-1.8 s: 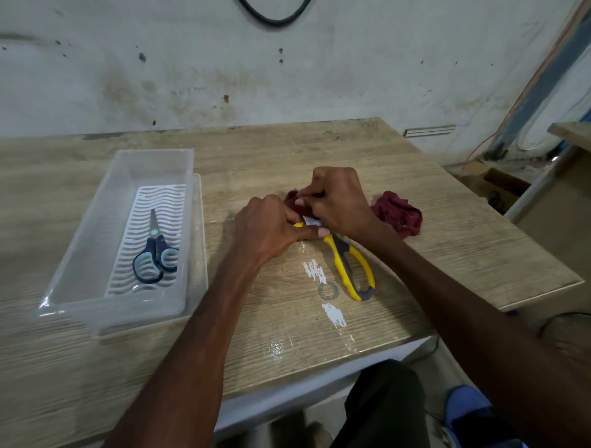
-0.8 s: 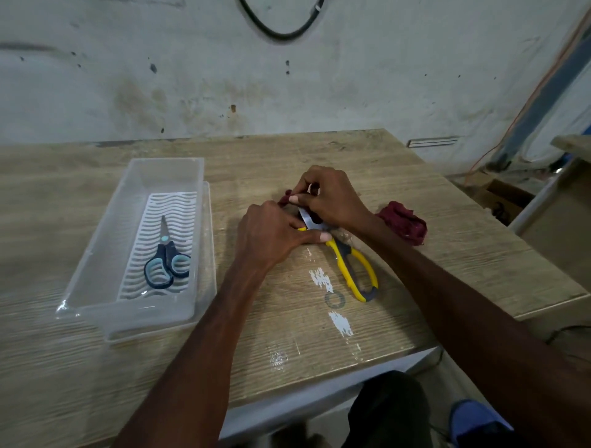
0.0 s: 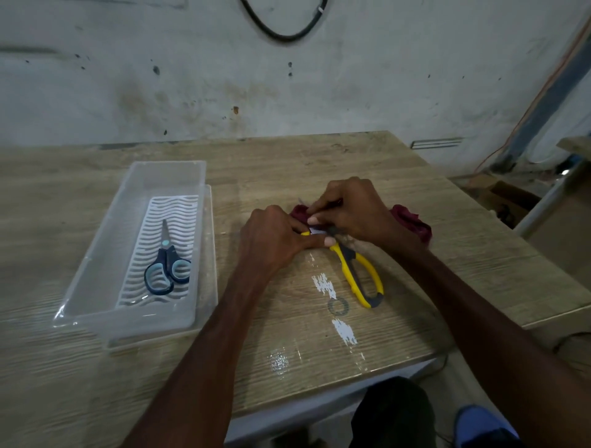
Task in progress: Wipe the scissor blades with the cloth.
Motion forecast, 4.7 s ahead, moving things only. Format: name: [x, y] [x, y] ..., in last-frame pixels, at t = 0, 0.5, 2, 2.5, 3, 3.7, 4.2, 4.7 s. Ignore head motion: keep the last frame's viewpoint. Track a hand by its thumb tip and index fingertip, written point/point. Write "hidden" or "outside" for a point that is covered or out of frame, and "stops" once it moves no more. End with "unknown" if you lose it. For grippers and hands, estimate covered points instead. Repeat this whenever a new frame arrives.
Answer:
left hand: [338, 235]/[317, 226] [340, 233]/[317, 227] [337, 235]/[314, 231] [336, 237]/[305, 245] [341, 238]/[315, 234] [334, 238]/[308, 244] [334, 236]/[315, 230] [335, 236]/[318, 224]
right hand: [310, 221]/[308, 206] [311, 191]/[309, 191] [298, 199]/[291, 194] [302, 204]/[289, 199] [316, 197]/[307, 193] [314, 228]/[305, 218] [311, 212]/[310, 212] [305, 214]/[299, 208]

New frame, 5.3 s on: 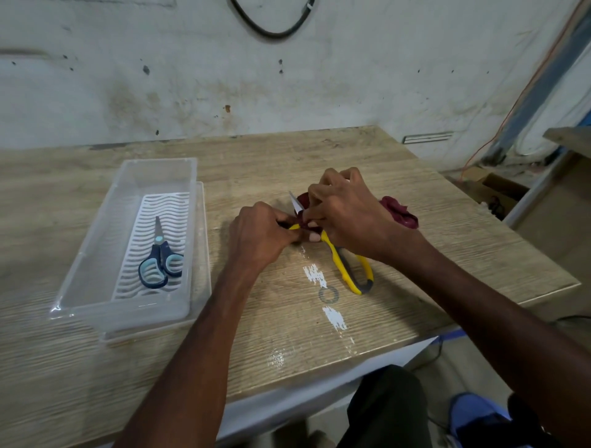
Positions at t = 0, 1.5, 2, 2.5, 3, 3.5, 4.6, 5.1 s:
yellow and grey scissors: [325, 237] [323, 233] [323, 233] [325, 231] [325, 232] [323, 229] stops
maroon cloth: [395, 212] [391, 213] [388, 216] [365, 224] [391, 210] [392, 211] [358, 218] [385, 211]
left hand: [325, 231]/[306, 216] [325, 232]/[305, 225] [326, 230]/[307, 218] [327, 229]/[307, 219] [328, 230]/[310, 216] [327, 227]/[304, 213] [325, 222]/[303, 210] [323, 219]/[302, 224]
right hand: [312, 225]/[307, 221] [301, 167]/[297, 162] [296, 188]/[293, 188] [302, 190]/[301, 188] [301, 209]/[302, 200] [290, 201]/[299, 201] [297, 179]/[306, 184] [273, 202]/[287, 192]

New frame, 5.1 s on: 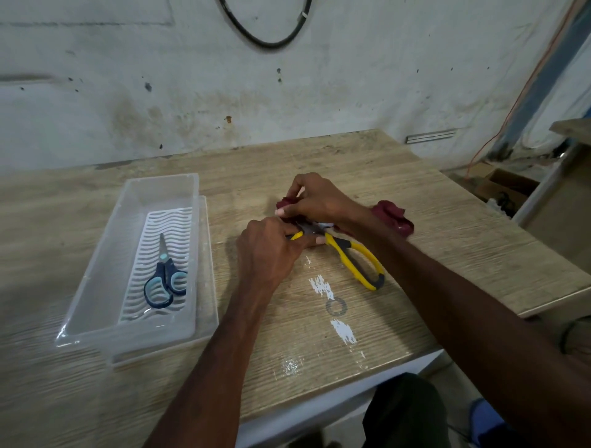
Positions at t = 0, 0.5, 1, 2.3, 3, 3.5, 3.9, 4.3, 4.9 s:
maroon cloth: [390, 217] [385, 213] [368, 236] [384, 215] stops
left hand: [327, 229]/[306, 235] [328, 228]/[308, 222] [328, 228]/[304, 226] [318, 228]/[305, 223] [311, 227]/[301, 221] [316, 232]/[308, 230] [308, 230]/[303, 220] stops
right hand: [276, 214]/[290, 202] [281, 215]/[295, 208] [299, 216]/[303, 207] [298, 223]/[298, 218] [298, 219]/[301, 216] [311, 210]/[319, 220] [314, 233]/[313, 225] [302, 212]/[302, 212] [294, 209]/[292, 206]

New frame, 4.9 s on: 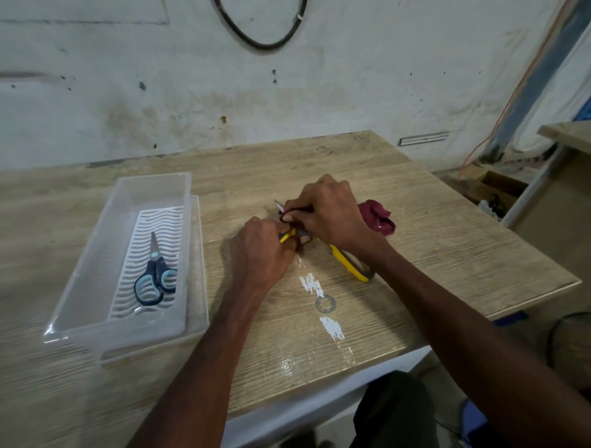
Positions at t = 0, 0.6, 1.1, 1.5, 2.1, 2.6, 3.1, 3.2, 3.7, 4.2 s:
maroon cloth: [373, 217] [367, 219] [370, 219] [373, 218] [371, 219] [385, 217] [379, 218] [385, 220] [332, 201] [344, 208]
left hand: [296, 231]/[294, 222] [299, 229]/[292, 234] [310, 229]/[298, 233] [311, 229]/[298, 231] [306, 227]/[297, 232] [309, 227]/[295, 218] [310, 226]/[297, 222] [310, 228]/[296, 221] [310, 229]/[297, 222] [308, 228]/[295, 226]
right hand: [285, 209]/[283, 205] [266, 193]/[268, 194] [278, 201]/[277, 201] [281, 197]/[280, 199] [272, 196]/[271, 197] [315, 211]/[318, 215] [308, 220]/[307, 221] [315, 216]/[318, 217] [329, 211]/[328, 218] [342, 199]/[343, 203]

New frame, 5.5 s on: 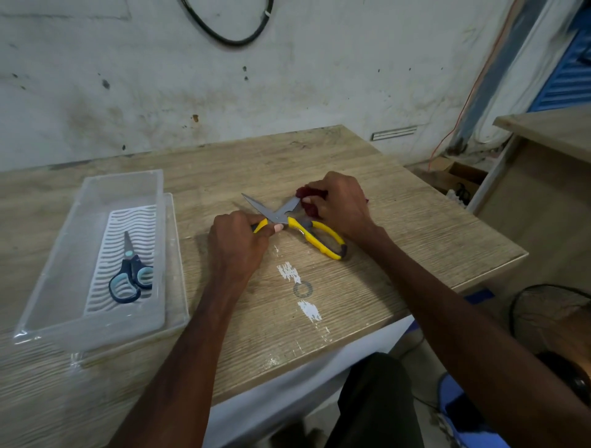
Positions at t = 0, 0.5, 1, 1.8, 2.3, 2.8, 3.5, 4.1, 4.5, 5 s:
yellow and grey scissors: [284, 220] [267, 216] [265, 214] [262, 222] [268, 222] [276, 221] [272, 186] [241, 195] [242, 194] [242, 200]
maroon cloth: [311, 200] [346, 201] [346, 201] [336, 203] [337, 203] [347, 201] [320, 210] [312, 213] [328, 216] [325, 217]
left hand: [281, 216]/[265, 226] [264, 217]/[265, 219] [265, 219]/[264, 219] [262, 223]/[262, 226] [273, 221]/[271, 224] [273, 217]/[267, 219] [265, 196]/[263, 210] [235, 189]/[252, 193] [242, 184]/[260, 197] [241, 187]/[258, 209]
right hand: [309, 196]/[308, 191] [283, 225]/[270, 222] [278, 216]/[267, 216] [254, 200]/[248, 198] [257, 196]/[253, 194] [283, 213]/[274, 210] [318, 189]/[315, 183] [310, 188]/[313, 188] [255, 199]/[251, 196] [255, 200]/[253, 198]

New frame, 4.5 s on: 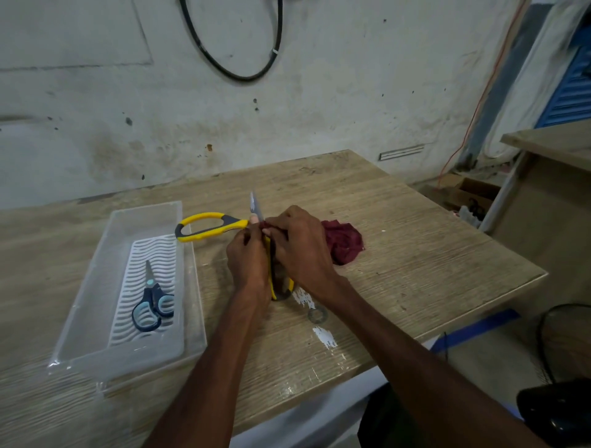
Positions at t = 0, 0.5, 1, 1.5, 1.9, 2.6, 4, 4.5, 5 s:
yellow and grey scissors: [256, 222] [256, 228] [262, 227] [263, 231] [258, 228] [263, 232] stops
maroon cloth: [340, 240] [337, 241] [339, 240] [341, 240] [338, 241] [323, 241] [349, 242] [351, 243] [318, 244]
left hand: [256, 212]/[273, 224] [255, 215]/[271, 235] [254, 216]/[273, 235] [250, 218]/[268, 236] [255, 221]/[264, 239] [248, 217]/[270, 237] [244, 219]/[256, 234] [248, 219]/[260, 234] [255, 226]/[265, 237]
right hand: [268, 226]/[265, 223] [269, 227]/[266, 225] [282, 236]/[279, 222] [287, 250]/[281, 236] [282, 245]/[278, 239] [277, 231]/[282, 220] [294, 227]/[293, 228] [291, 226]/[290, 228] [319, 215]/[319, 212]

